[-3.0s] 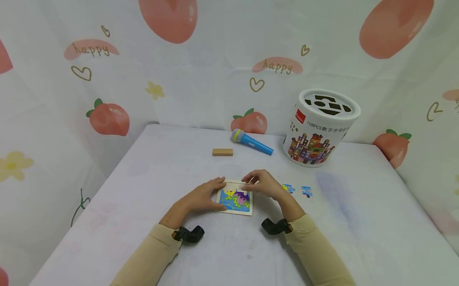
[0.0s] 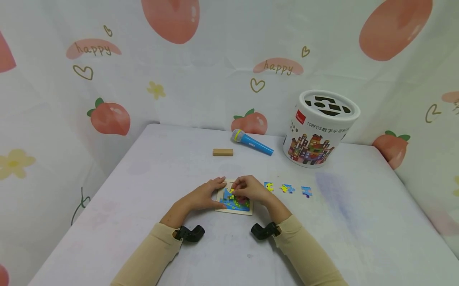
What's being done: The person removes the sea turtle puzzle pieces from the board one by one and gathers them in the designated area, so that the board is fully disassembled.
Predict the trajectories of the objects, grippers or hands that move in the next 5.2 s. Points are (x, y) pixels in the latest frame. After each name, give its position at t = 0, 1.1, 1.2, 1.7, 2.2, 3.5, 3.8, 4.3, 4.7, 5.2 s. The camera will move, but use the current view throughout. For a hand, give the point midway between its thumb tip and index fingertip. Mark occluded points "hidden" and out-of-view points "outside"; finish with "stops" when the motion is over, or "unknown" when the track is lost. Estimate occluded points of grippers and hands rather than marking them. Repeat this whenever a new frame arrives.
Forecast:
blue and yellow puzzle piece: (229, 195) (260, 197) (263, 198) (270, 201) stops
right hand: (230, 193) (262, 195) (264, 196) (271, 198) (270, 201) (271, 203) (271, 205) (271, 205) (269, 202) (252, 195)

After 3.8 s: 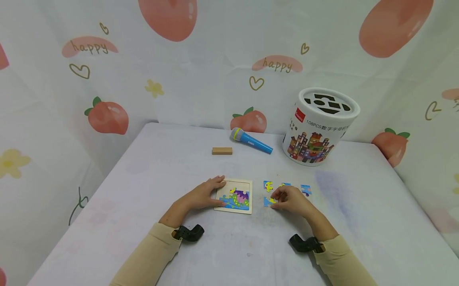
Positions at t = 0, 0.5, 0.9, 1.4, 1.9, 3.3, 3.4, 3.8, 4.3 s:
right hand: (270, 204) (270, 204) (269, 201) (251, 194) (234, 191) (233, 190) (233, 190) (232, 190) (237, 188)

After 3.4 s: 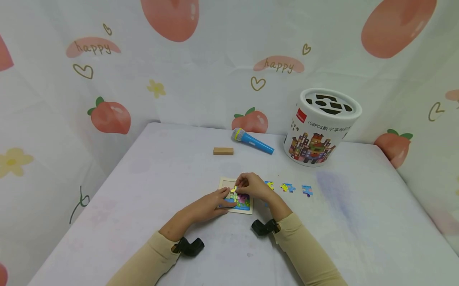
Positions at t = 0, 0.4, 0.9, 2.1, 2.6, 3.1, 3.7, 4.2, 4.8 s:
yellow, green and purple puzzle piece: (235, 194) (235, 193) (238, 193) (271, 198) (281, 201) (287, 203) stops
right hand: (233, 190) (233, 190) (237, 188) (271, 193) (282, 196) (287, 196) (289, 199) stops

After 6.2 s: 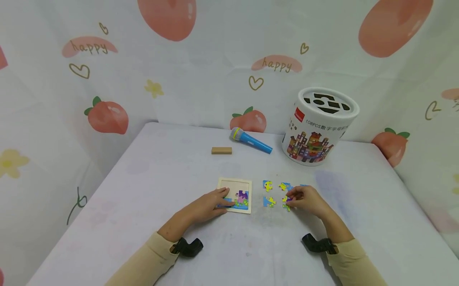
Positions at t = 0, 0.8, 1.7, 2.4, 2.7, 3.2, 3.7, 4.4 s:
purple and pink puzzle piece: (242, 195) (242, 195) (242, 195) (242, 195) (242, 194) (241, 194) (240, 192) (258, 193)
right hand: (285, 201) (269, 192) (240, 194) (239, 195) (239, 194) (240, 193) (240, 192) (258, 192)

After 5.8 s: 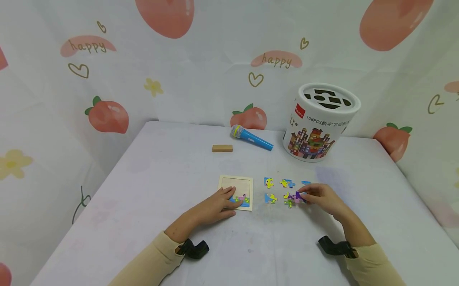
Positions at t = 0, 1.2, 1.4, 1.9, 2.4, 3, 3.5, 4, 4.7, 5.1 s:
purple and pink puzzle piece: (297, 196) (309, 202) stops
right hand: (299, 195) (312, 201) (311, 201) (312, 201) (310, 204) (312, 202) (306, 192) (283, 185) (242, 188) (226, 195)

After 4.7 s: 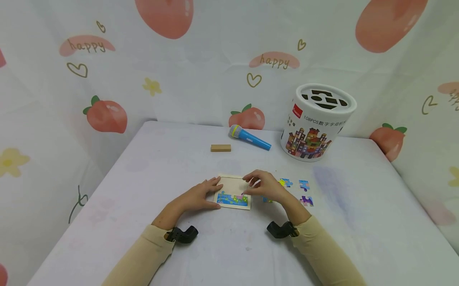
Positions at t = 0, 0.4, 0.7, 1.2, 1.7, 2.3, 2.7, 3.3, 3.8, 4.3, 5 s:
blue corner puzzle piece: (223, 199) (223, 199) (223, 199) (222, 198) (222, 197) (224, 199) (234, 201) (256, 205) (265, 214) stops
right hand: (241, 187) (224, 194) (221, 197) (220, 197) (221, 194) (223, 194) (234, 196) (256, 201) (265, 209) (267, 211) (269, 215)

